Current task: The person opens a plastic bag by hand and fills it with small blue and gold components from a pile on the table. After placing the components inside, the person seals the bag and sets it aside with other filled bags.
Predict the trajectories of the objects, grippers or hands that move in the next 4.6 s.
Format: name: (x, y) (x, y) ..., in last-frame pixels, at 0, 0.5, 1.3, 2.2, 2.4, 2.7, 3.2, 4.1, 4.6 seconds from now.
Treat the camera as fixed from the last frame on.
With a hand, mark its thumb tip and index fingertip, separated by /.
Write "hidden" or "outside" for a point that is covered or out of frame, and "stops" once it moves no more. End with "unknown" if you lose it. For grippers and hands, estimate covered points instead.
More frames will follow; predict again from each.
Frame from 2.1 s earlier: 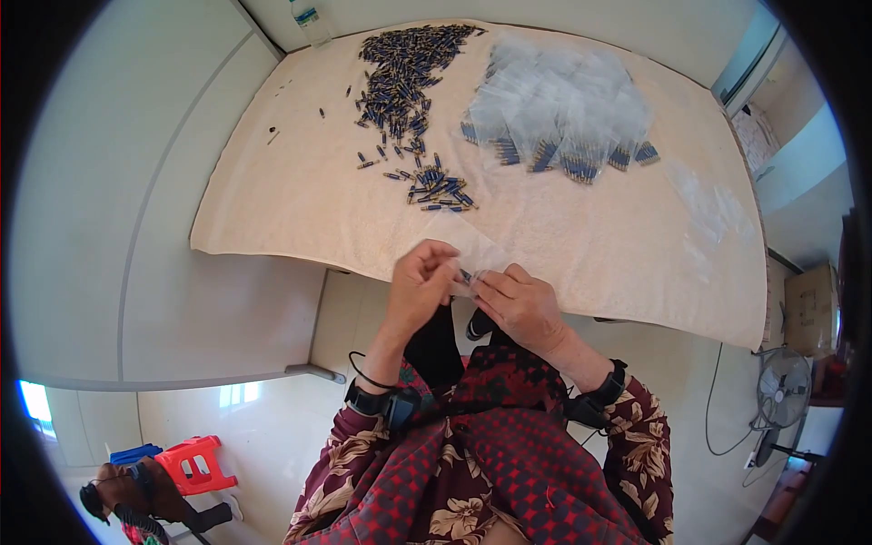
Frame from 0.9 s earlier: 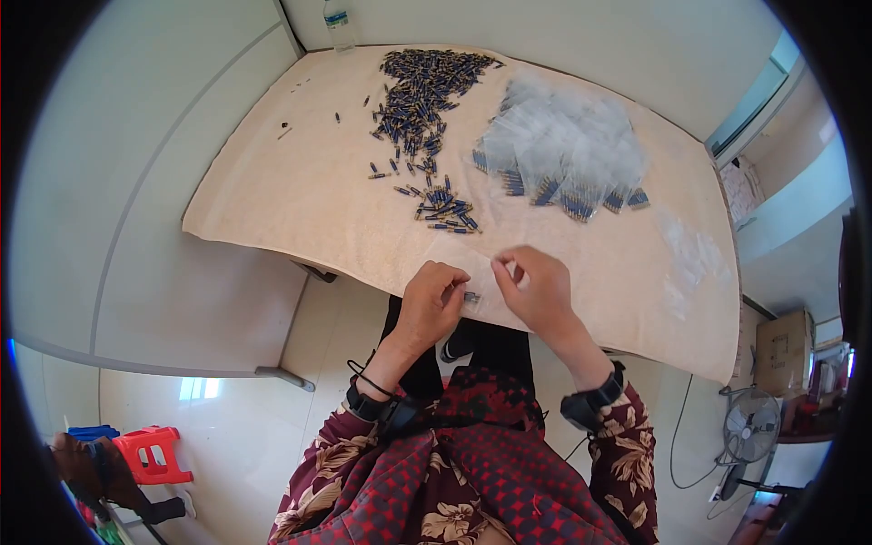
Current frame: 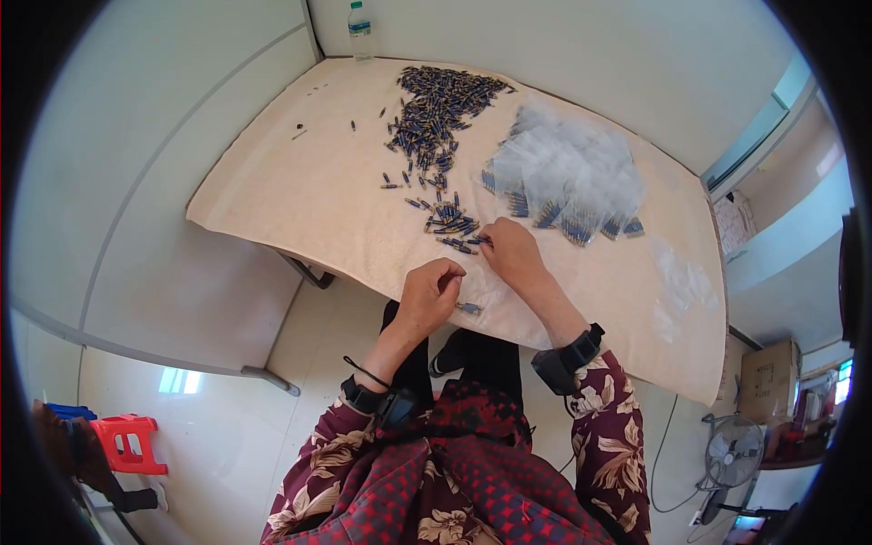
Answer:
clear plastic bag: (471, 287) (471, 287) (471, 287) (471, 287) (471, 287) (471, 287) (471, 287) (483, 287) (495, 289)
pair of blue and gold components: (476, 241) (471, 243) (468, 269) (476, 271) (475, 272) (476, 277) (477, 291) (511, 308) (502, 301)
left hand: (457, 278)/(460, 274) (457, 278)/(460, 273) (457, 267)/(452, 262) (466, 273)/(467, 276) (465, 279)/(464, 280) (466, 282)/(462, 285) (467, 295)/(462, 297) (494, 315)/(483, 301) (482, 306)/(477, 303)
right hand: (482, 245)/(485, 241) (481, 245)/(482, 239) (479, 274)/(480, 265) (484, 276)/(479, 265) (482, 276)/(477, 267) (482, 282)/(476, 274) (489, 286)/(481, 279) (524, 306)/(524, 311) (514, 301)/(513, 307)

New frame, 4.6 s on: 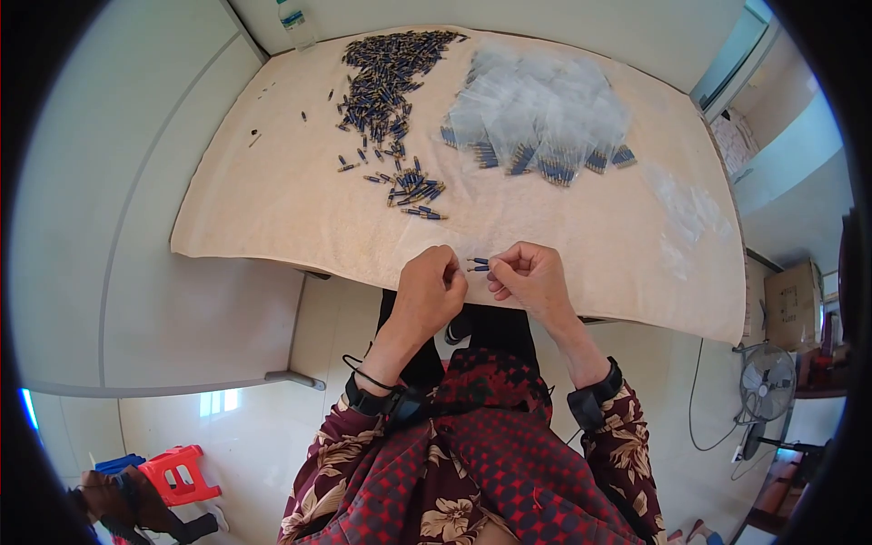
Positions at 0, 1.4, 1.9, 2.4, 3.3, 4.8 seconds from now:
clear plastic bag: (461, 256) (458, 257) (461, 257) (461, 252) (437, 258) (434, 261)
pair of blue and gold components: (480, 264) (462, 268) (464, 270) (457, 271) (443, 272) (442, 274)
left hand: (458, 275)/(452, 272) (454, 271)/(451, 267) (458, 271)/(453, 267) (459, 270)/(455, 267) (438, 297)/(436, 259) (441, 296)/(435, 258)
right hand: (491, 263)/(492, 269) (469, 270)/(465, 263) (476, 274)/(470, 261) (473, 278)/(466, 271) (467, 281)/(460, 270) (467, 282)/(457, 268)

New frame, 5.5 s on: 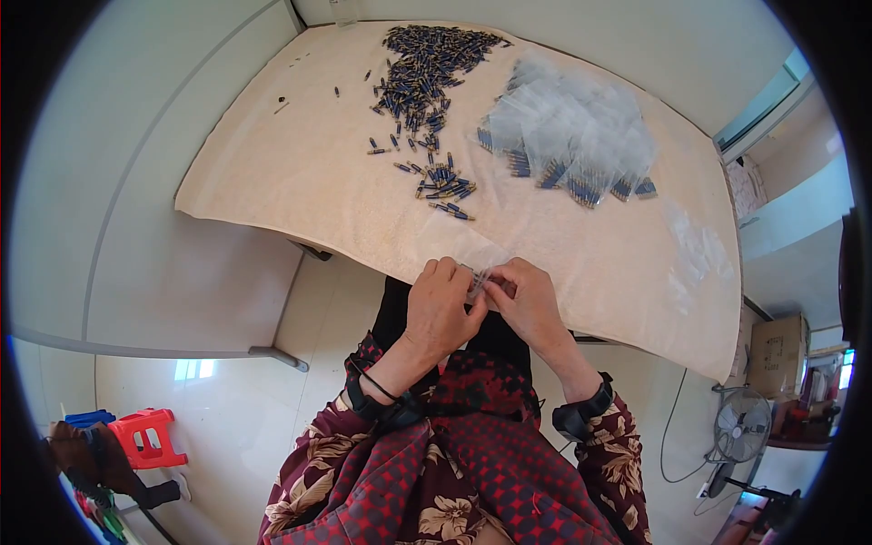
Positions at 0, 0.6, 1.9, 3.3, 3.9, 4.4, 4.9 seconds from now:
pair of blue and gold components: (477, 282) (467, 270) stops
pair of blue and gold components: (459, 213) (459, 213) (459, 213) (457, 210) (470, 207) (468, 250) (472, 256)
left hand: (477, 297)/(467, 287) (469, 296)/(470, 291) (438, 277)/(452, 257) (424, 237)/(435, 227) (429, 228)/(434, 214) (457, 246)/(460, 243) (459, 248)/(462, 249)
right hand: (489, 287)/(489, 276) (480, 288)/(482, 278) (486, 290)/(484, 280) (466, 219)/(467, 206) (480, 215)/(482, 214) (481, 262)/(478, 269) (486, 264)/(478, 259)

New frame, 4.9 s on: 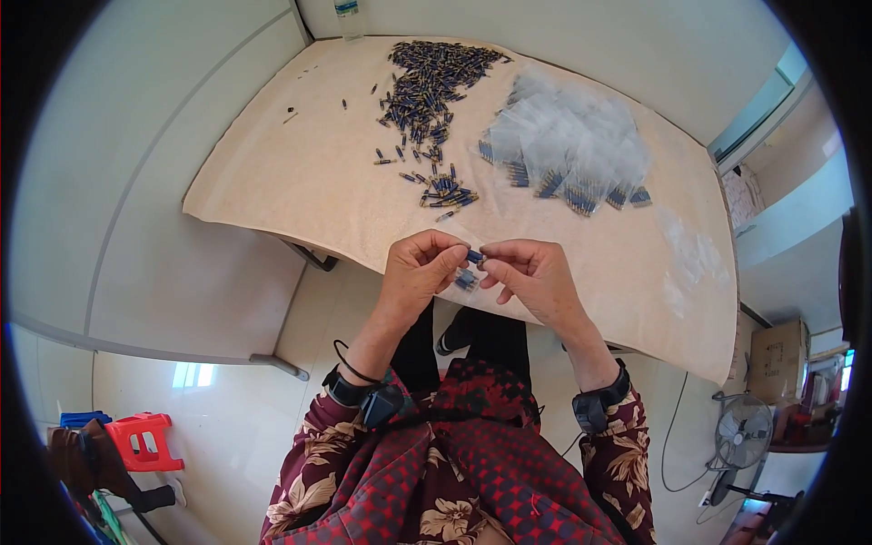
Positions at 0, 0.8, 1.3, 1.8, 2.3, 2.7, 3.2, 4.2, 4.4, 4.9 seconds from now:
pair of blue and gold components: (474, 258) (519, 269) (507, 283) (492, 272) (482, 265) (475, 265) (472, 262) stops
blue and gold component: (446, 215) (446, 215) (446, 215) (446, 215) (446, 215) (446, 215) (446, 215) (446, 215) (448, 215) (465, 213)
left hand: (462, 249)/(464, 250) (494, 267)/(489, 265) (486, 282)/(476, 270) (476, 278)/(470, 275) (475, 276)/(476, 274) (464, 275)/(469, 268) (451, 264)/(459, 252) (463, 274)/(467, 258) stops
right hand: (487, 265)/(480, 260) (534, 277)/(531, 267) (520, 286)/(516, 285) (500, 278)/(501, 270) (490, 274)/(490, 273) (487, 274)/(489, 274) (491, 276)/(493, 266) (490, 220)/(487, 212) (459, 212)/(454, 207) (467, 217)/(468, 212)

